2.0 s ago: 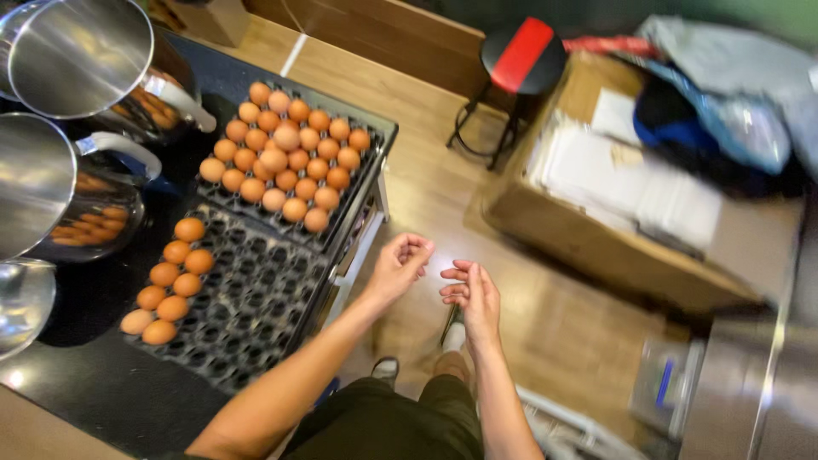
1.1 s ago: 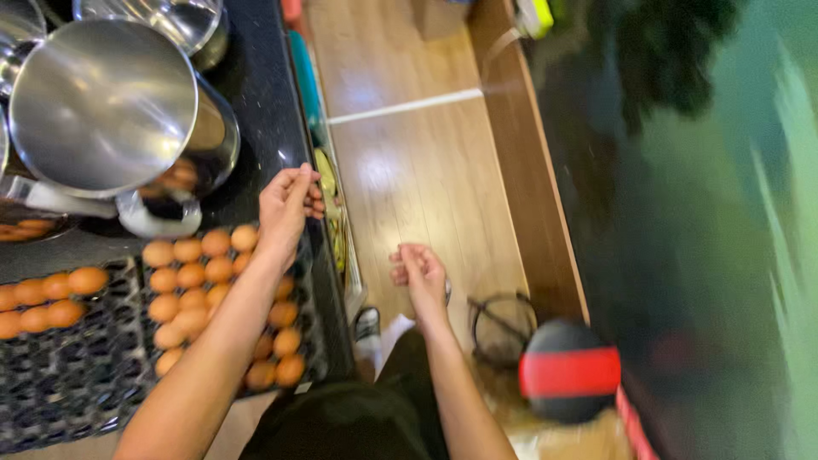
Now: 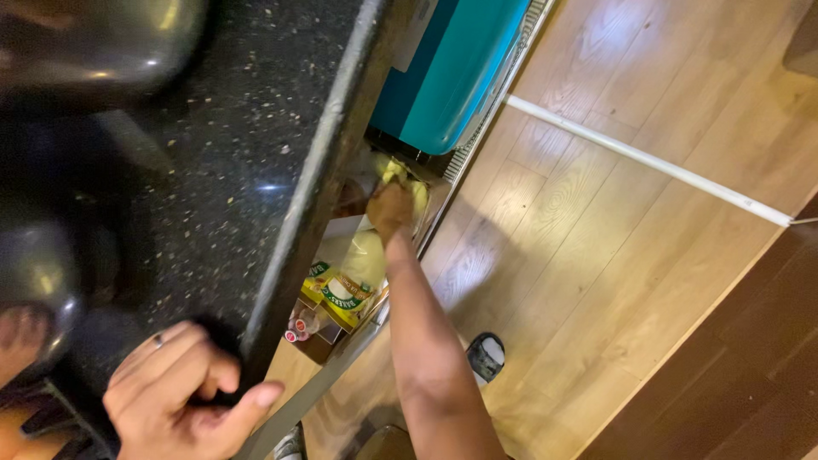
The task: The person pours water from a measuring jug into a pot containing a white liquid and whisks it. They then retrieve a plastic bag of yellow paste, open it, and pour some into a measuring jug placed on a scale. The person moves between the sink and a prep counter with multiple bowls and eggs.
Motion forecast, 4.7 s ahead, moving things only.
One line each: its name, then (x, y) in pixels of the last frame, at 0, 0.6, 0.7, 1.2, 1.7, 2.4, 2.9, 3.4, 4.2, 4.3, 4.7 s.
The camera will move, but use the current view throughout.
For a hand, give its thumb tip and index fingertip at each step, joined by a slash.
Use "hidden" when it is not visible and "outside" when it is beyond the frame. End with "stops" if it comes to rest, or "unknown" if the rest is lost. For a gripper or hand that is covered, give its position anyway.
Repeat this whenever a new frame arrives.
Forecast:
clear plastic bag of pale yellow contents: (404, 187) (401, 179) (402, 180) (399, 183) (406, 189) (395, 222) (412, 245) (471, 379) hidden hidden hidden
left hand: (279, 374)/(220, 389) (278, 383)/(217, 386) (277, 388)/(213, 390) (274, 380)/(212, 391) (266, 370)/(217, 384) (269, 376)/(222, 384) (271, 367)/(205, 394) (258, 389)/(184, 415) unknown
right hand: (381, 188)/(384, 186) (404, 205)/(407, 204) (402, 206)/(404, 205) (411, 207)/(420, 195) (401, 229)/(410, 225) (399, 216)/(402, 232) (420, 247)/(424, 272) (531, 402)/(526, 433) unknown

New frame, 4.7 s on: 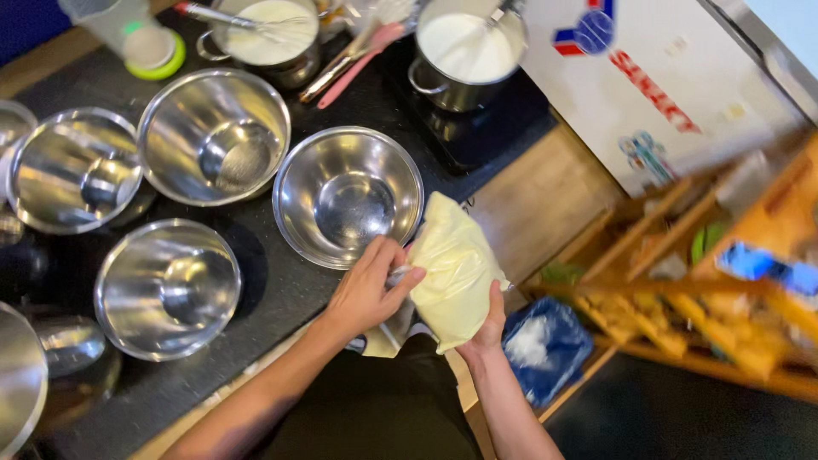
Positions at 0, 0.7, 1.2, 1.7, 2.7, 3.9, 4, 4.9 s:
clear plastic bag of pale yellow contents: (452, 272) (170, 449) outside outside outside outside outside outside
left hand: (420, 274)/(398, 266) outside outside outside outside outside outside outside
right hand: (499, 277)/(458, 255) (231, 378)/(211, 346) outside outside outside outside outside outside

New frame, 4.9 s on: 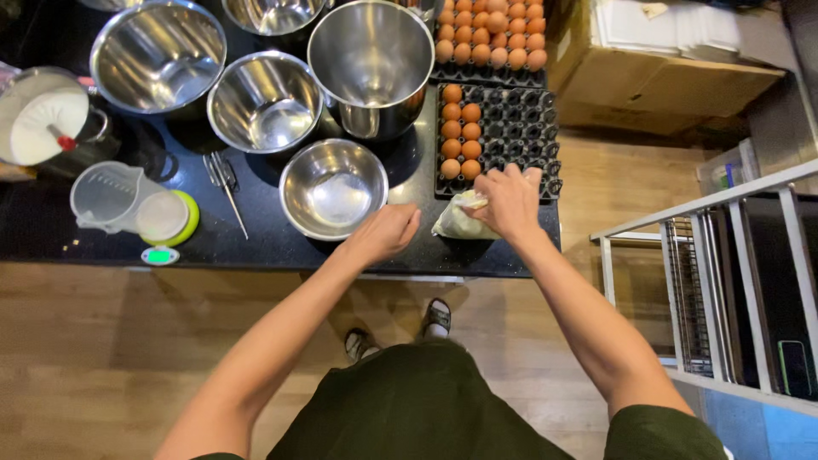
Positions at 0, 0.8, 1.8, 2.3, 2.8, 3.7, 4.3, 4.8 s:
clear plastic bag of pale yellow contents: (463, 220) (486, 206) (508, 205) (539, 189) (517, 174) (159, 169) (155, 169) (153, 173)
left hand: (418, 215)/(407, 223) (466, 209)/(455, 183) (487, 195)/(485, 193) (536, 198)/(533, 187) (500, 175)/(489, 174) (45, 154)/(67, 164) (72, 169)/(75, 166) (77, 174)/(78, 172)
right hand: (463, 208)/(482, 194) (500, 176)/(501, 176) (524, 166)/(526, 166) (570, 201)/(539, 221) (553, 200)/(498, 173) (197, 205)/(215, 177) (175, 207)/(197, 172) (168, 209)/(183, 176)

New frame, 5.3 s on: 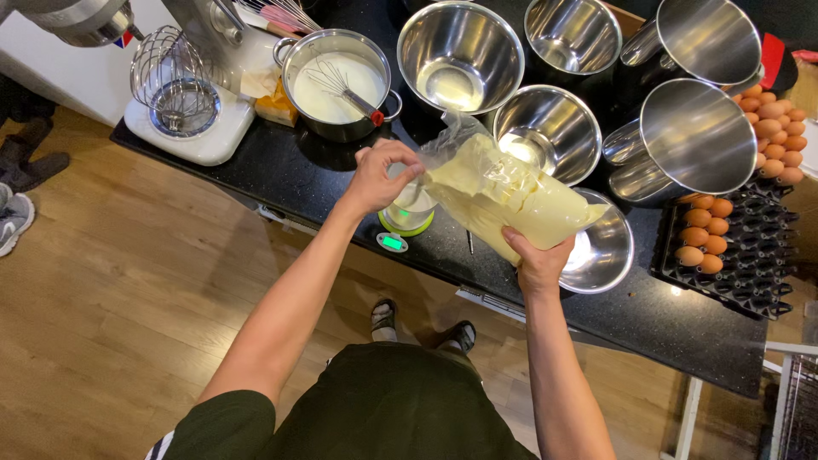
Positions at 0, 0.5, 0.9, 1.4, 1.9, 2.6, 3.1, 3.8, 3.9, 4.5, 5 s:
clear plastic bag of pale yellow contents: (504, 194) (503, 195) (500, 195) (503, 195) (504, 196) (505, 197) (504, 196) (499, 210) (499, 210) (486, 231) (488, 242)
left hand: (421, 171)/(416, 172) (421, 169)/(417, 172) (420, 170)/(417, 172) (428, 166)/(424, 167) (423, 169)/(419, 169) (430, 166)/(426, 167) (428, 166)/(423, 167) (444, 152)/(437, 153) (446, 150)/(439, 153) (477, 144)/(466, 155) (491, 156)/(477, 161)
right hand: (507, 232)/(532, 205) (505, 233)/(533, 205) (504, 232)/(534, 204) (512, 231)/(540, 204) (507, 234)/(535, 204) (516, 236)/(542, 209) (512, 236)/(539, 210) (515, 243)/(530, 217) (514, 241)/(524, 218) (514, 249)/(486, 236) (514, 257)/(480, 244)

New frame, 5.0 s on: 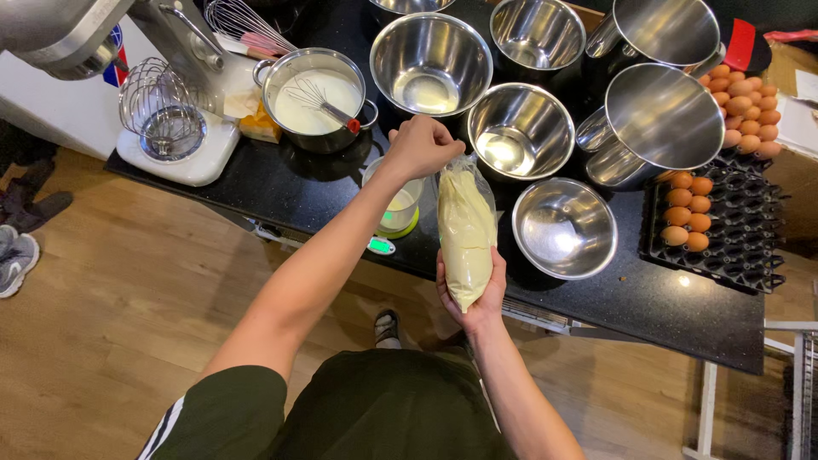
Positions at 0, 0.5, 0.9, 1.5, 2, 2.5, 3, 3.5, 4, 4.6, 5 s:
clear plastic bag of pale yellow contents: (467, 233) (471, 229) (470, 226) (471, 211) (473, 205) (463, 227) (461, 236) (502, 253) (651, 309) (748, 328) (713, 312)
left hand: (460, 149)/(448, 156) (472, 156)/(441, 179) (454, 153)/(435, 157) (429, 148)/(421, 149) (424, 140)/(417, 147) (446, 166)/(436, 158) (450, 189)/(449, 177) (521, 188)/(505, 185) (730, 270)/(706, 261) (735, 314)/(728, 303) (729, 301)/(725, 288)
right hand: (493, 245)/(460, 236) (493, 242)/(461, 234) (495, 246)/(460, 237) (488, 244)/(485, 225) (486, 239)/(499, 214) (483, 250)/(456, 236) (480, 256)/(450, 243) (518, 272)/(482, 259) (641, 334)/(601, 303) (668, 334)/(671, 341) (751, 305)/(748, 303)

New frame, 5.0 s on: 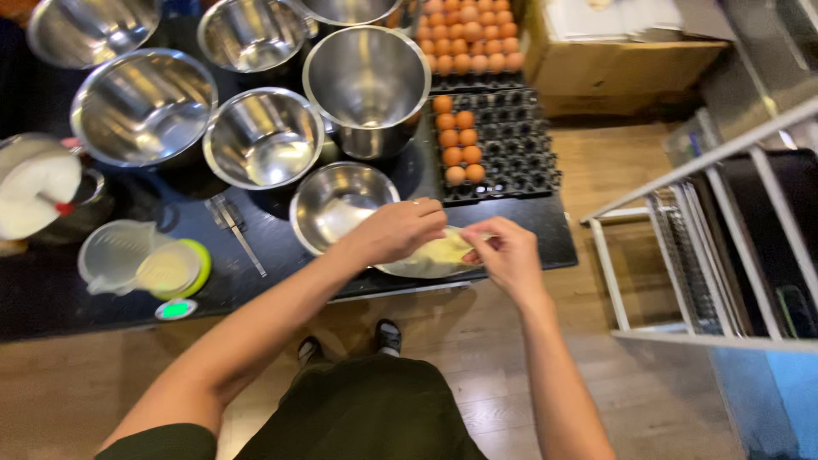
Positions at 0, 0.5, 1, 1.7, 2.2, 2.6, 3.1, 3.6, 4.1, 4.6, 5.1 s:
clear plastic bag of pale yellow contents: (437, 253) (444, 249) (440, 253) (433, 255) (432, 259) (429, 258) (382, 314) (255, 443) (199, 428) (204, 406) (199, 407)
left hand: (442, 238)/(436, 227) (431, 235)/(430, 217) (421, 237)/(427, 227) (414, 237)/(410, 241) (418, 246)/(411, 234) (419, 253)/(413, 246) (373, 310)/(361, 306) (231, 438)/(232, 438) (199, 427)/(197, 433) (199, 413)/(199, 418) (197, 412)/(196, 416)
right hand: (463, 232)/(464, 231) (475, 227)/(472, 232) (467, 224)/(465, 221) (448, 232)/(458, 235) (440, 234)/(454, 245) (431, 236)/(441, 225) (382, 304)/(395, 303) (253, 427)/(264, 417) (243, 380)/(244, 377) (262, 266)/(257, 249) (253, 261)/(269, 254)

